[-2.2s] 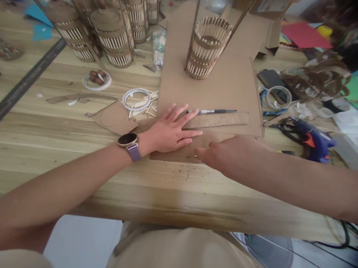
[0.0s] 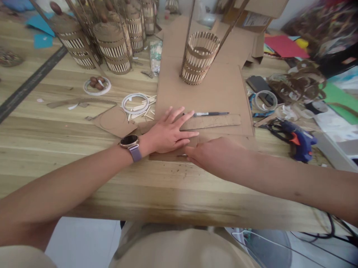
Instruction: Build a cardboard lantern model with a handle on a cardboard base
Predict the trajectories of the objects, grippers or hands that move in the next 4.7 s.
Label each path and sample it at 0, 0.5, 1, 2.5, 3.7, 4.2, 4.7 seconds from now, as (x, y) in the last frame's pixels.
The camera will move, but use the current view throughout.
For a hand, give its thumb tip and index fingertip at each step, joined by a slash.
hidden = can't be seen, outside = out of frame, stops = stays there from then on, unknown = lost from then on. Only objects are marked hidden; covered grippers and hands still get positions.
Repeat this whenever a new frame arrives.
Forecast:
yellow and black utility knife: hidden (215, 157) hidden (195, 157) (193, 157) (231, 158) (194, 156)

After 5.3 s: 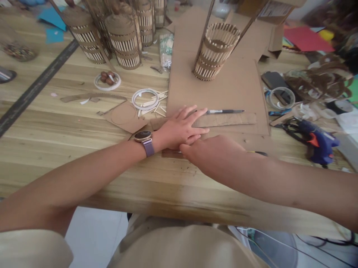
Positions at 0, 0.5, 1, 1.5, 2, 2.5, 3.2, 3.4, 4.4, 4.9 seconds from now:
yellow and black utility knife: (200, 154) (227, 159) (232, 159) (197, 154) (206, 155) (216, 156) (193, 152) (191, 152) (214, 151) (192, 153)
right hand: (203, 152)/(195, 153) (234, 157)/(214, 157) (212, 155)/(215, 157) (199, 149)/(189, 151) unknown

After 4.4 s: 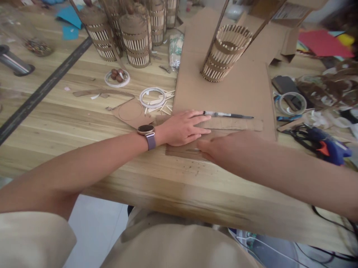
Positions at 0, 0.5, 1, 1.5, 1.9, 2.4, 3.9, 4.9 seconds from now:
yellow and black utility knife: (218, 153) (196, 153) (227, 158) (260, 164) (262, 166) (293, 174) (247, 183) (247, 183)
left hand: (199, 136)/(209, 133) (198, 135)/(208, 133) (198, 136)/(208, 133) (199, 135)/(211, 131) (211, 165)/(223, 150) (210, 166)/(222, 149) (175, 146)/(168, 135) (177, 149)/(168, 128)
right hand: (219, 149)/(210, 153) (195, 152)/(186, 151) unknown

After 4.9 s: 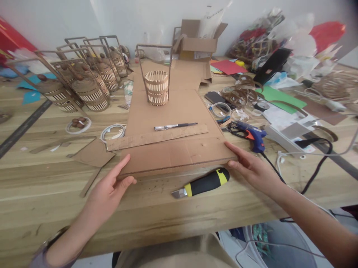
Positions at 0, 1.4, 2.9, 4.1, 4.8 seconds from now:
yellow and black utility knife: (202, 183) (202, 183) (236, 176) (256, 183) (253, 178)
large brown cardboard sheet: (169, 121) (172, 129) stops
left hand: (133, 174)/(129, 156) (125, 184)/(140, 182) (128, 185)/(135, 184) (137, 190)/(155, 180) (180, 185)/(188, 178)
right hand: (227, 159)/(224, 142) (222, 179)/(212, 166) (236, 170)/(239, 191) (257, 190)/(248, 174) (253, 182)/(236, 169)

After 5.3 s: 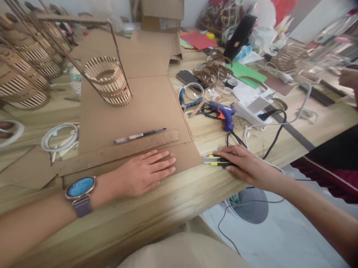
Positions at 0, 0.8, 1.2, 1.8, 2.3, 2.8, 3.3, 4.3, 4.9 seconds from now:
yellow and black utility knife: (224, 161) (226, 163) (227, 167) (226, 162) (222, 167) (220, 164) (217, 167) (207, 173) (204, 165)
left hand: (159, 180)/(175, 170) (163, 176)/(177, 166) (164, 177)/(178, 166) (173, 168)/(183, 155) (174, 168)/(183, 155) (149, 169)/(162, 156) (150, 168)/(163, 156) (151, 167)/(163, 155) (155, 161)/(165, 150)
right hand: (226, 165)/(212, 155) (223, 166)/(214, 153) (225, 170)/(218, 158) (224, 165)/(219, 152) (220, 169)/(217, 156) (218, 168)/(212, 152) (216, 172)/(209, 157) (205, 177)/(200, 161) (201, 166)/(196, 152)

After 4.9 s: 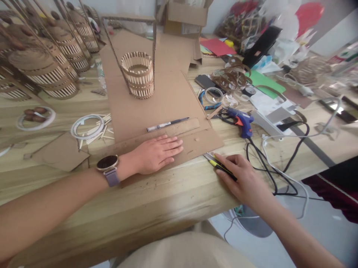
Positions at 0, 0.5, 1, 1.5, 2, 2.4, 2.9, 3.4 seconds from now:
yellow and black utility knife: (222, 168) (218, 167) (212, 177) (210, 176) (203, 176) (195, 181) (192, 184) (183, 188)
right hand: (218, 169)/(212, 155) (216, 172)/(210, 157) (211, 178)/(204, 163) (207, 178)/(202, 162) (202, 180)/(196, 164) (195, 186)/(188, 169) (191, 186)/(185, 168) (183, 192)/(176, 173)

